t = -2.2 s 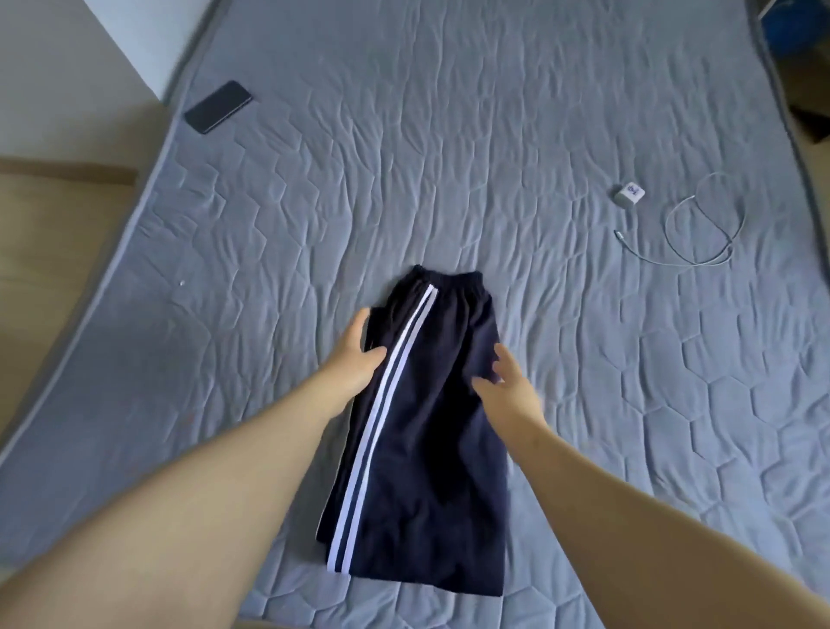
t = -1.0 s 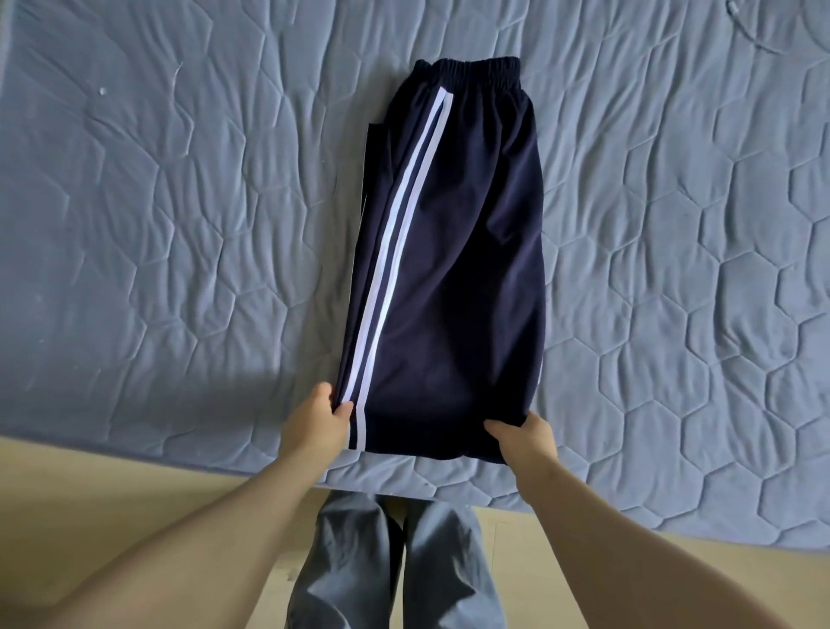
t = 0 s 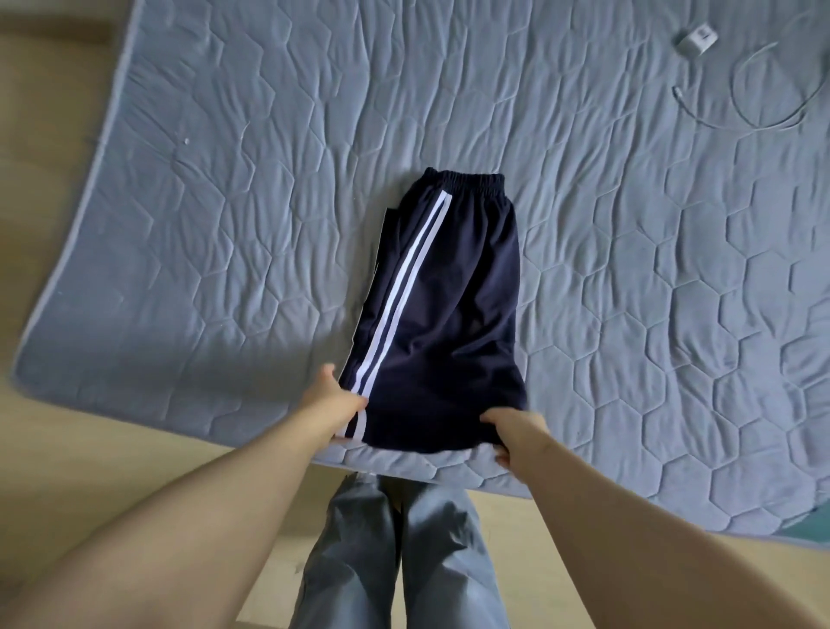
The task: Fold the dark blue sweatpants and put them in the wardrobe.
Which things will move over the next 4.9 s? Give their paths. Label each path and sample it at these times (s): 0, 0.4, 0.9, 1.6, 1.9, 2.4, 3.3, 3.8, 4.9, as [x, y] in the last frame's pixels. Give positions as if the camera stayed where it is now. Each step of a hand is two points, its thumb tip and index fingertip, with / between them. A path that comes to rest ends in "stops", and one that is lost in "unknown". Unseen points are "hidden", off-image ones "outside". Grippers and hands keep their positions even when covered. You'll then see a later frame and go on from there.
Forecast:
dark blue sweatpants with white stripes: [441, 318] [455, 255] [456, 242] [463, 218] [459, 238] [444, 279] hidden hidden hidden
left hand: [360, 398]/[336, 367] [370, 190]/[371, 176] [419, 228]/[391, 188] [401, 208]/[392, 211] [406, 240]/[374, 241] [394, 277]/[400, 291] unknown
right hand: [481, 420]/[489, 422] [549, 217]/[562, 200] [498, 236]/[533, 212] [525, 218]/[539, 212] [492, 244]/[524, 252] [477, 278]/[475, 292] unknown

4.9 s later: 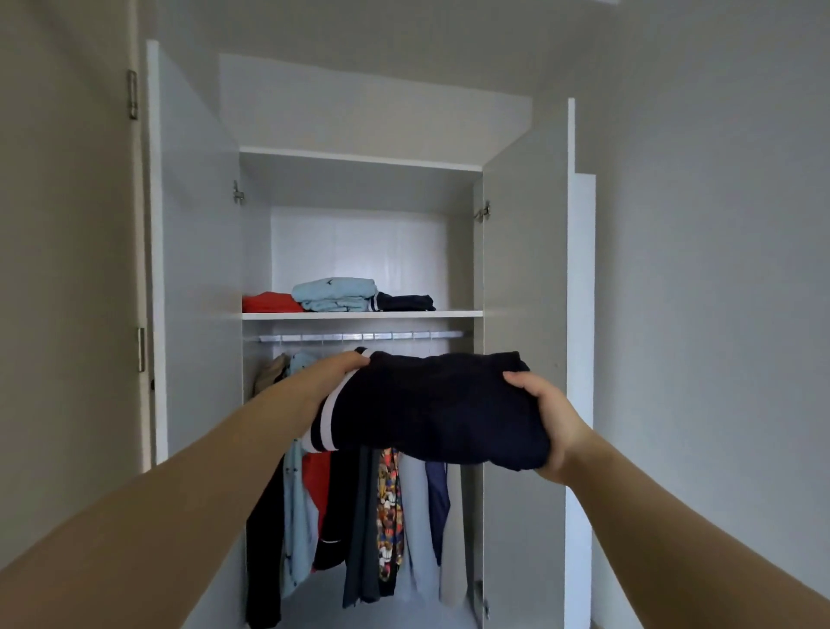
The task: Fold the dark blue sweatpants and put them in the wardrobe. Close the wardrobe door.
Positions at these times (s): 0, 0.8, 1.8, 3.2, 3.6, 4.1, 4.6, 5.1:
dark blue sweatpants with white stripes: [434, 407] [432, 306] [413, 275] [407, 298] stops
white left wardrobe door: [197, 331] [197, 331] [197, 331] [197, 331] [197, 331] [197, 331] [197, 331] [212, 290]
left hand: [372, 361]/[373, 380] [405, 283]/[407, 288] [388, 264]/[389, 265] [391, 290]/[392, 294] [387, 286]/[391, 290] [367, 304]/[370, 307] [290, 308]/[295, 312] [197, 336]/[199, 313]
right hand: [497, 379]/[483, 388] [468, 291]/[460, 293] [432, 269]/[428, 270] [419, 294]/[423, 296] [418, 294]/[417, 296] [397, 308]/[397, 312] [323, 314]/[326, 320] [236, 332]/[238, 339]

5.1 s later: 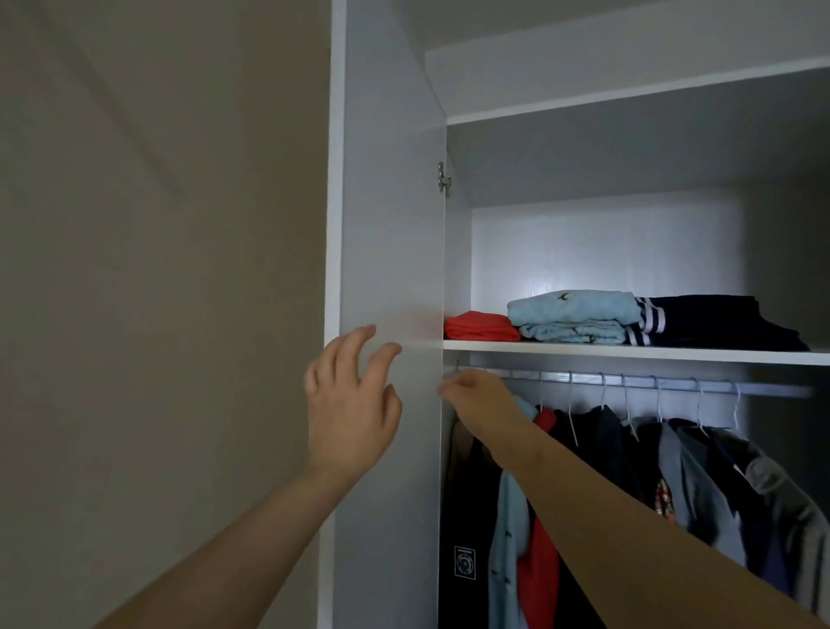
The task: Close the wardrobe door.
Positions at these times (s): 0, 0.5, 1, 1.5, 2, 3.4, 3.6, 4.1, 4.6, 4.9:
white left wardrobe door: [386, 311] [420, 328] [497, 325] [490, 324] [490, 325] hidden hidden [551, 329] stops
white right wardrobe door: outside outside outside outside outside outside outside outside [771, 353] [780, 357]
left hand: [378, 391]/[384, 351] [404, 391]/[394, 345] [627, 414]/[597, 349] [654, 413]/[637, 358] [633, 401]/[624, 358] outside outside outside [682, 391]/[693, 374] [654, 401]/[646, 371]
right hand: [439, 385]/[443, 400] [471, 405]/[466, 418] [653, 426]/[656, 435] [727, 424]/[728, 427] [711, 418]/[712, 421] outside outside outside [776, 469]/[766, 443] [719, 438]/[716, 443]

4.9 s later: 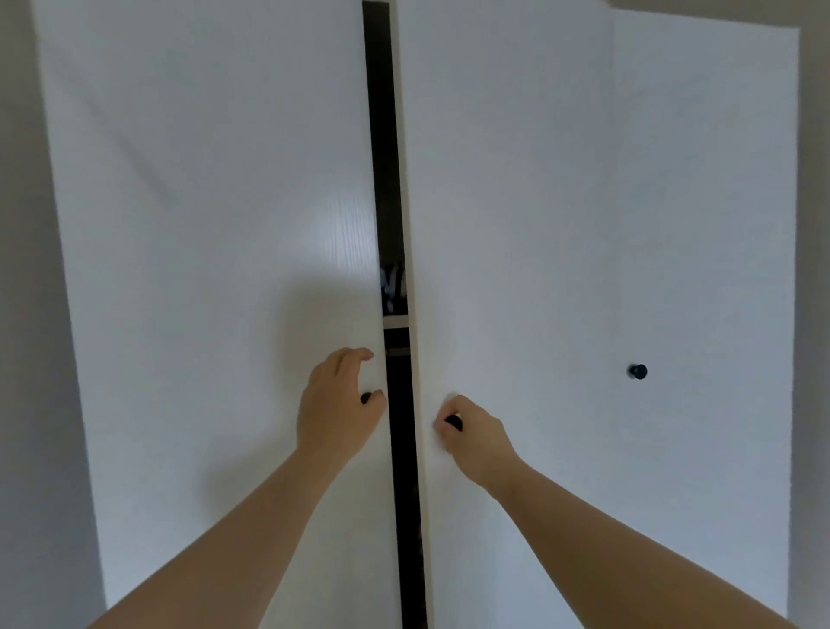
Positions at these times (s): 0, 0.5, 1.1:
white left wardrobe door: [223, 311] [227, 313] [233, 346]
white right wardrobe door: [512, 311] [520, 305] [523, 333]
left hand: [375, 387]/[368, 349] [399, 419]/[353, 353] [389, 433]/[359, 356]
right hand: [440, 418]/[437, 423] [415, 391]/[404, 403] [408, 385]/[398, 394]

